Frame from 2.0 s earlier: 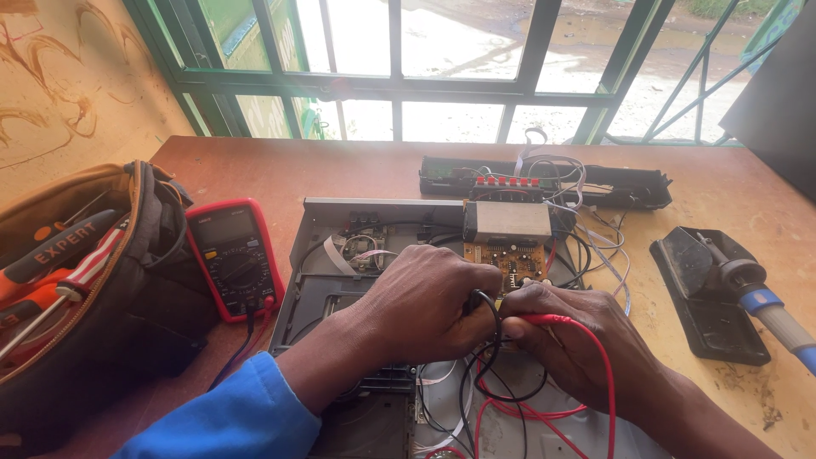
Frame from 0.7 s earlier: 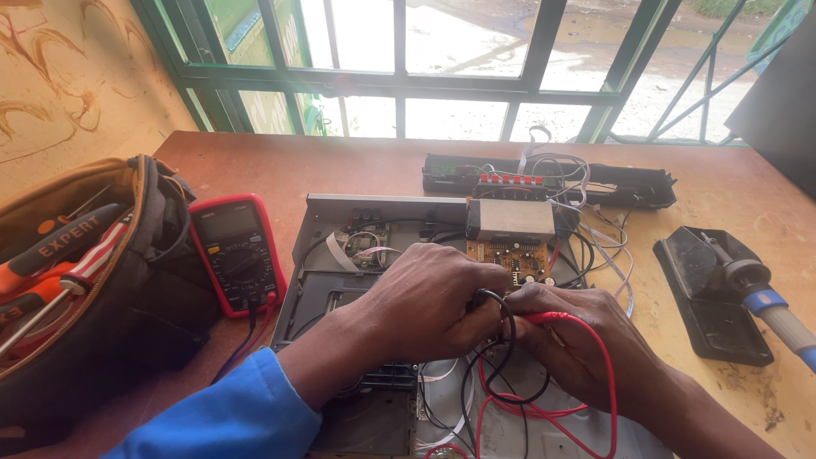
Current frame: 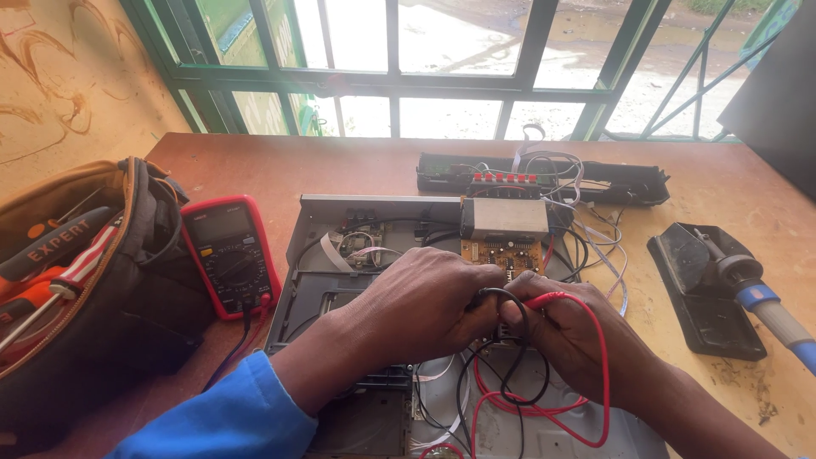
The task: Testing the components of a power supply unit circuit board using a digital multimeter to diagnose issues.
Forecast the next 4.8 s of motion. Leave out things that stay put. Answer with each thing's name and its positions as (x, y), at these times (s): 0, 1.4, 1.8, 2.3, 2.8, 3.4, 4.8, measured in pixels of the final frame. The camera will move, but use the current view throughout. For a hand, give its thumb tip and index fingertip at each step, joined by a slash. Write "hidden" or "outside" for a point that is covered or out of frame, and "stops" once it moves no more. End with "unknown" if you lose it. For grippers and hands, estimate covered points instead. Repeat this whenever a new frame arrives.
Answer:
red multimeter probe: (535, 302) (569, 261) (564, 267) (573, 262) (619, 310) (606, 345) (603, 341)
black multimeter probe: (482, 296) (459, 263) (468, 269) (471, 270) (493, 278) (516, 325) (509, 335)
left hand: (498, 306)/(472, 305) (465, 275)/(489, 262) (478, 275)/(496, 267) (480, 276)/(499, 267) (510, 295)/(524, 285) (536, 334)/(546, 326) (518, 332)/(543, 336)
right hand: (505, 309)/(502, 326) (555, 264)/(540, 263) (545, 274)/(534, 266) (559, 265)/(546, 266) (598, 307)/(584, 303) (575, 345)/(568, 340) (577, 341)/(560, 336)

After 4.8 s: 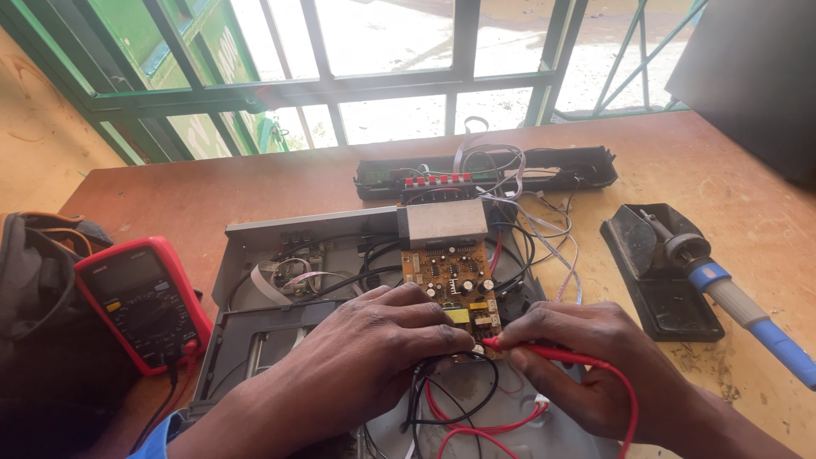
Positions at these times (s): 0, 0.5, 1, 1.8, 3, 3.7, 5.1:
red multimeter probe: (541, 351) (545, 354) (548, 352) (544, 353) (548, 350) (547, 349) (552, 329)
black multimeter probe: (440, 358) (439, 356) (436, 359) (438, 355) (449, 347) (458, 344) (475, 343)
left hand: (448, 353)/(477, 354) (455, 361)/(472, 349) (450, 355)/(478, 351) (453, 356)/(478, 349) (465, 356)/(485, 344) (475, 352)/(491, 338) (465, 348)/(499, 345)
right hand: (513, 354)/(498, 349) (516, 355)/(507, 355) (516, 352)/(511, 353) (508, 356)/(501, 349) (516, 349)/(510, 355) (515, 348)/(509, 349) (521, 330)/(516, 336)

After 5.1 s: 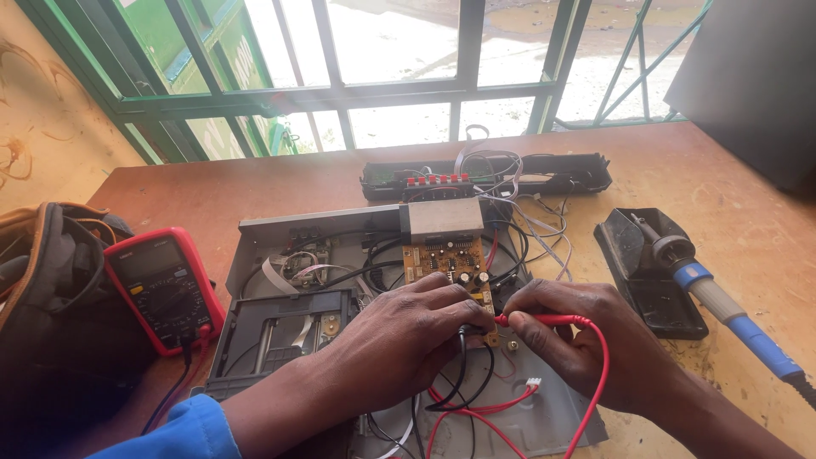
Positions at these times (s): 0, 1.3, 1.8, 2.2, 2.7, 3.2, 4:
black multimeter probe: (469, 330) (470, 345) (474, 347) stops
left hand: (460, 335)/(491, 332) (462, 349)/(498, 340) (467, 347)/(503, 340) (467, 353)/(503, 339) stops

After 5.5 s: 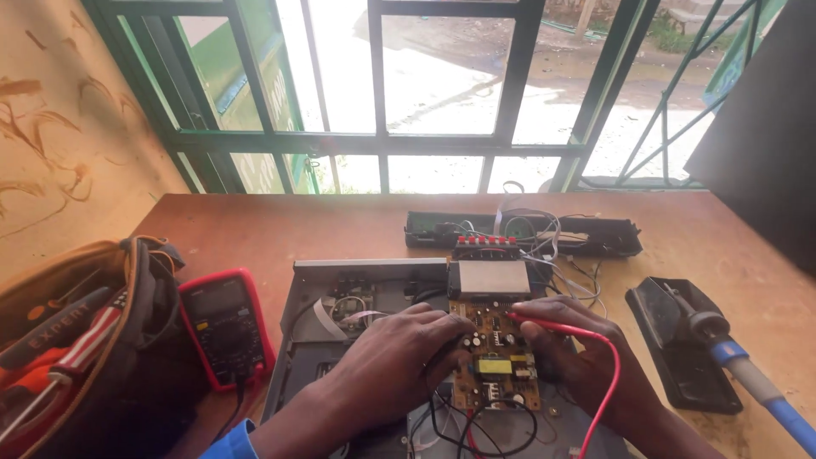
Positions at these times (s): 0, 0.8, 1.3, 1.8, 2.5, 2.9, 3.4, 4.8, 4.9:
red multimeter probe: (553, 326) (548, 323) (548, 328) (543, 339) (541, 343) (547, 330) (545, 330) (537, 334) (539, 335)
left hand: (468, 355)/(471, 338) (465, 343)/(483, 324) (465, 340)/(478, 322) (467, 346)/(481, 327) stops
right hand: (527, 332)/(512, 314) (521, 329)/(505, 312) (521, 332)/(500, 308) (516, 339)/(495, 314) (509, 345)/(493, 314) (519, 333)/(501, 318) (520, 333)/(500, 315) (518, 341)/(494, 318) (519, 338)/(494, 318)

